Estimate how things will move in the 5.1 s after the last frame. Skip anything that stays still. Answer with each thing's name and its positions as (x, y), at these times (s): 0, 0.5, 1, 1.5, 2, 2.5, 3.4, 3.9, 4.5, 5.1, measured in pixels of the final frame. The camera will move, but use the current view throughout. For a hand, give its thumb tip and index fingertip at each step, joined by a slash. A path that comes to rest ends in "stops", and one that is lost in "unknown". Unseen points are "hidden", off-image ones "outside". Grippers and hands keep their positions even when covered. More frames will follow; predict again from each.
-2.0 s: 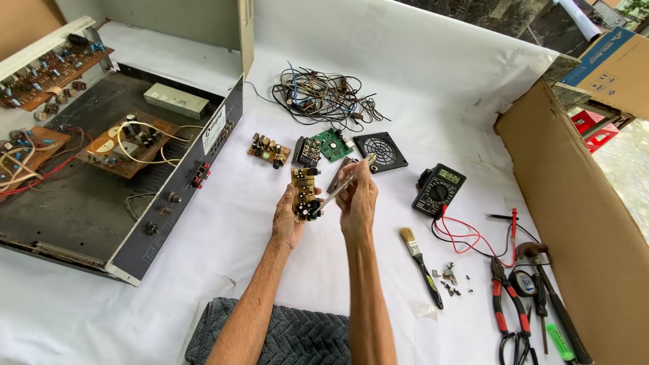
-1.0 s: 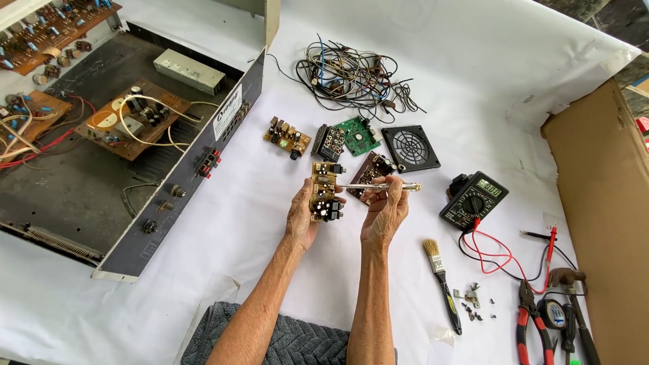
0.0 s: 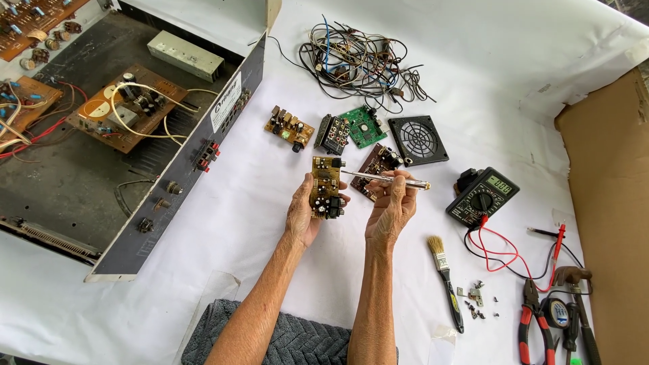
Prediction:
long yellow circuit board with black jacks: (327, 188) (326, 187) (326, 187) (328, 188) (332, 189) (334, 190) (340, 192) (329, 188) stops
clear-handled tester screwdriver: (385, 178) (387, 179) (390, 177) (392, 177) (394, 176) (391, 175) (398, 182) (424, 189) (396, 177) (395, 177)
left hand: (308, 173)/(332, 172) (308, 172)/(331, 171) (310, 172)/(331, 173) (313, 173)/(334, 173) (317, 174)/(337, 173) (335, 183)/(339, 176) (343, 187)/(347, 178) (328, 180)/(333, 174) (329, 181)/(337, 176) (330, 181)/(338, 177)
right hand: (403, 180)/(399, 174) (406, 179)/(400, 173) (410, 180)/(404, 173) (411, 180)/(406, 174) (408, 178)/(403, 171) (403, 177)/(400, 175) (417, 180)/(409, 191) (442, 190)/(431, 196) (414, 177)/(411, 177) (412, 178)/(411, 175)

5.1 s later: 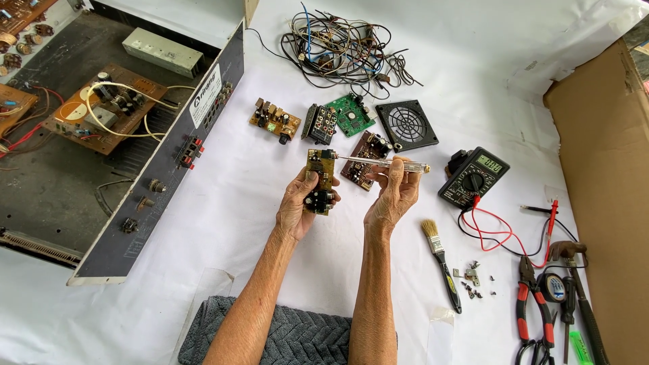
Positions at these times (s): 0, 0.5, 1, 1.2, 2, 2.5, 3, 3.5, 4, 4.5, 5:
clear-handled tester screwdriver: (383, 163) (381, 164) (377, 164) (377, 163) (382, 162) (382, 165) (374, 166) (369, 169) (365, 167) (362, 165) (359, 165)
left hand: (317, 172)/(325, 167) (317, 174)/(328, 166) (316, 177)/(328, 165) (315, 174)/(325, 156) (316, 172)/(317, 148) (296, 163)/(304, 145) (300, 166)/(306, 146) (301, 166)/(316, 156) (301, 165)/(305, 158) (321, 175)/(313, 153) (317, 171)/(314, 152)
right hand: (399, 163)/(399, 160) (400, 165)/(395, 160) (399, 165)/(395, 158) (398, 164)/(395, 157) (398, 164)/(398, 158) (398, 163)/(398, 160) (387, 162)/(391, 159) (380, 161)/(385, 158) (376, 160)/(379, 158) (375, 160)/(379, 157) (368, 161)/(371, 156)

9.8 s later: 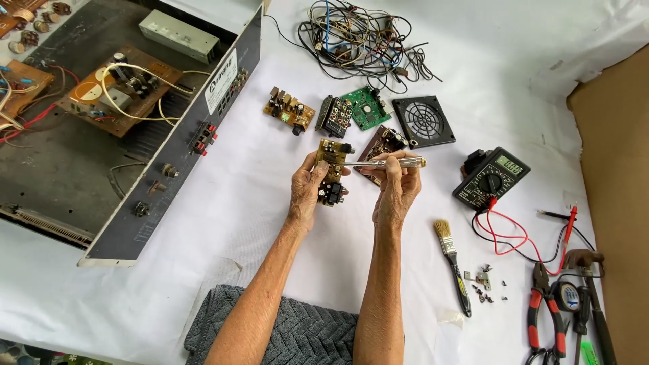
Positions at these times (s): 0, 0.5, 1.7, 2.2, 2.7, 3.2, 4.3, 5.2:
long yellow circuit board with black jacks: (332, 172) (332, 168) (328, 165) (330, 161) (328, 160) (325, 160) stops
left hand: (325, 160)/(332, 151) (321, 161)/(331, 145) (323, 161)/(329, 148) (314, 159)/(328, 146) (312, 158)/(326, 145) (307, 158)/(323, 144) (316, 159)/(319, 143) (326, 167)/(313, 144)

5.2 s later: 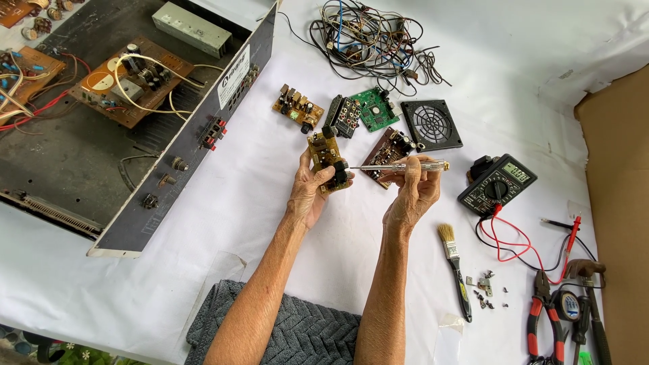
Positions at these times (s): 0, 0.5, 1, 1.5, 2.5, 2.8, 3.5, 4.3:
clear-handled tester screwdriver: (399, 167) (396, 169) (389, 168) (382, 166) (382, 167) (382, 165) (386, 165) (385, 161)
left hand: (334, 167)/(322, 143) (336, 171)/(320, 140) (332, 168)/(311, 138) (319, 157)/(306, 133) (321, 157)/(315, 139) (318, 156)/(314, 140) (333, 170)/(322, 145) (336, 172)/(333, 148)
right hand: (416, 158)/(416, 158) (410, 159)/(410, 159) (394, 157)/(397, 155) (389, 157)/(391, 154) (391, 156)/(394, 153) (390, 155)/(393, 153) (399, 156)/(400, 153) (393, 155)/(396, 151)

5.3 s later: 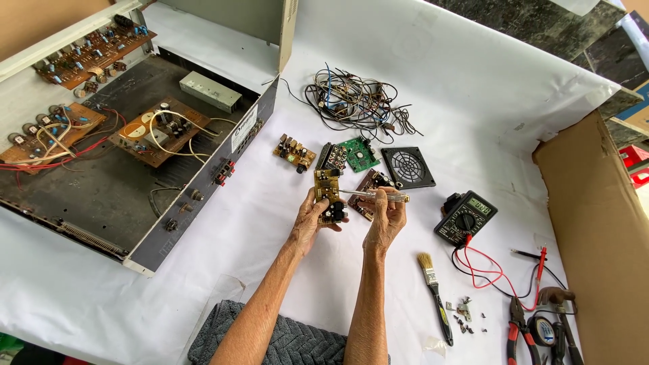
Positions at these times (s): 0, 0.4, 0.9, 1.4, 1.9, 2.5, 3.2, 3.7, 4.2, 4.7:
left hand: (328, 199)/(330, 187) (331, 199)/(335, 191) (330, 200)/(336, 194) (332, 204)/(340, 196) (331, 200)/(334, 196) (325, 195)/(325, 190) (323, 195)/(327, 193) stops

